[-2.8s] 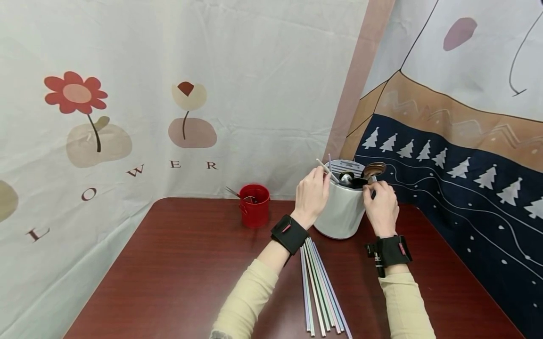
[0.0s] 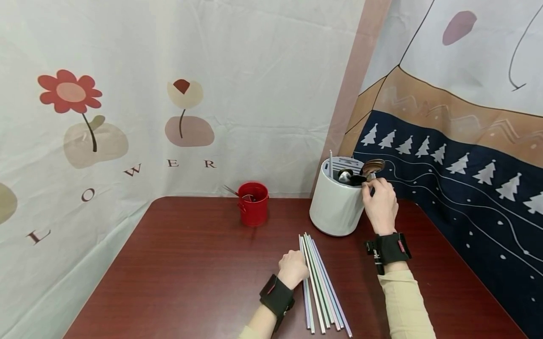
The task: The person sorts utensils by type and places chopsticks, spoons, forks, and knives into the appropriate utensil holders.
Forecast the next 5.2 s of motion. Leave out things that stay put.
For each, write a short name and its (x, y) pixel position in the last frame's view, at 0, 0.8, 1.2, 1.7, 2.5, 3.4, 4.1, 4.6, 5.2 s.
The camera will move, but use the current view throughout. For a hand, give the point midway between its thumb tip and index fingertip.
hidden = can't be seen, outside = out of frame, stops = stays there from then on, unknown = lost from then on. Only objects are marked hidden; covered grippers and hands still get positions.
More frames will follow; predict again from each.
lavender straw: (305, 284) (301, 284) (300, 269) (299, 245) (299, 217) (300, 213) (314, 179) (325, 167) (332, 162)
left hand: (303, 271) (303, 271) (300, 262) (300, 245) (304, 225) (308, 214) (322, 179) (329, 168) (331, 170)

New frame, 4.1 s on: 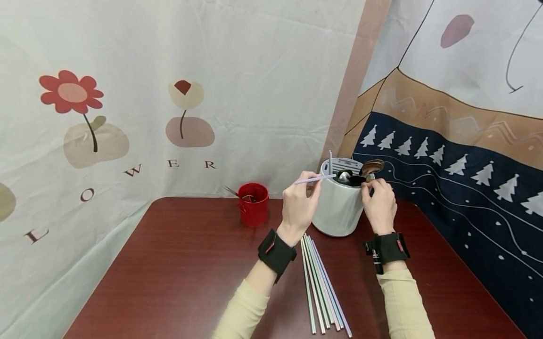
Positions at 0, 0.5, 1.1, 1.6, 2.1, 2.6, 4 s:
lavender straw: (314, 179) (325, 167) (332, 163) (351, 158) stops
left hand: (322, 179) (329, 169) (332, 170) (328, 184) (318, 210) (312, 232) (306, 267)

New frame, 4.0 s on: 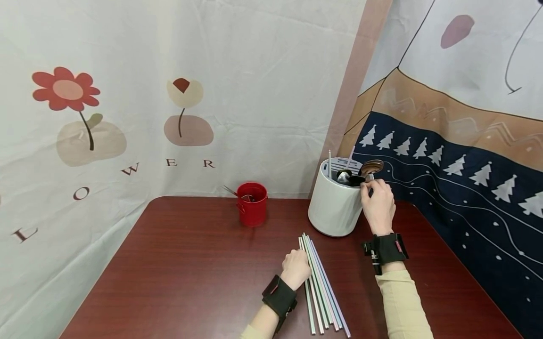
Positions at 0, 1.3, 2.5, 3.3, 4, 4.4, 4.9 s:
pale green straw: (307, 285) (303, 270) (305, 231) (303, 221) (305, 201) (314, 186) (325, 166)
left hand: (305, 267) (303, 257) (307, 231) (307, 226) (309, 203) (318, 186) (326, 170)

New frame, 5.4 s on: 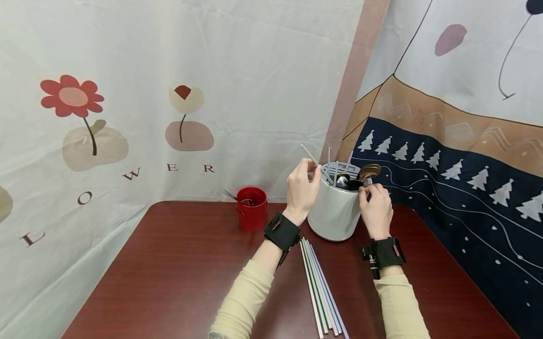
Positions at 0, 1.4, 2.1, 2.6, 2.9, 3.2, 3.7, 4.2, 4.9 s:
pale green straw: (317, 163) (332, 164) stops
left hand: (322, 166) (317, 204) (311, 249) (304, 269) (305, 272) (306, 273) (308, 272) (306, 275) (308, 277)

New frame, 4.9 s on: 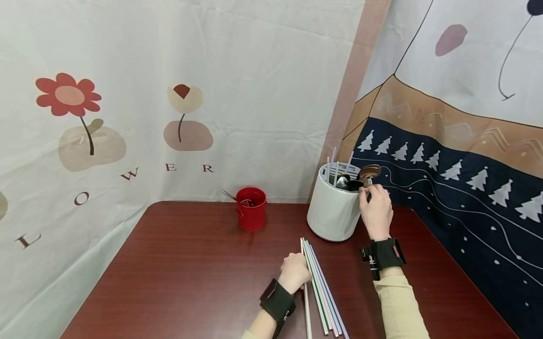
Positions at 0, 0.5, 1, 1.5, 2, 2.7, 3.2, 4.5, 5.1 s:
pale pink straw: (305, 293) (306, 278) (306, 258) (307, 239) (307, 226) (305, 224) (306, 219) (327, 169) (328, 171)
left hand: (308, 278) (308, 271) (305, 253) (309, 237) (310, 229) (309, 226) (310, 219) (330, 171) (330, 175)

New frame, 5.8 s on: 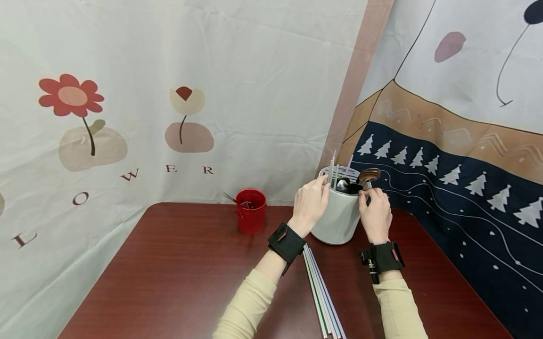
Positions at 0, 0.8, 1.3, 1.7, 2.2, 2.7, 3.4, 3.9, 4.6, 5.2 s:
pale green straw: (314, 290) (314, 290) (314, 290) (314, 290) (314, 290) (314, 290) (309, 293) (305, 292) (301, 270) (308, 230)
left hand: (331, 180) (320, 212) (310, 243) (305, 260) (305, 276) (307, 277) (307, 281) (306, 280) (300, 258) (312, 228)

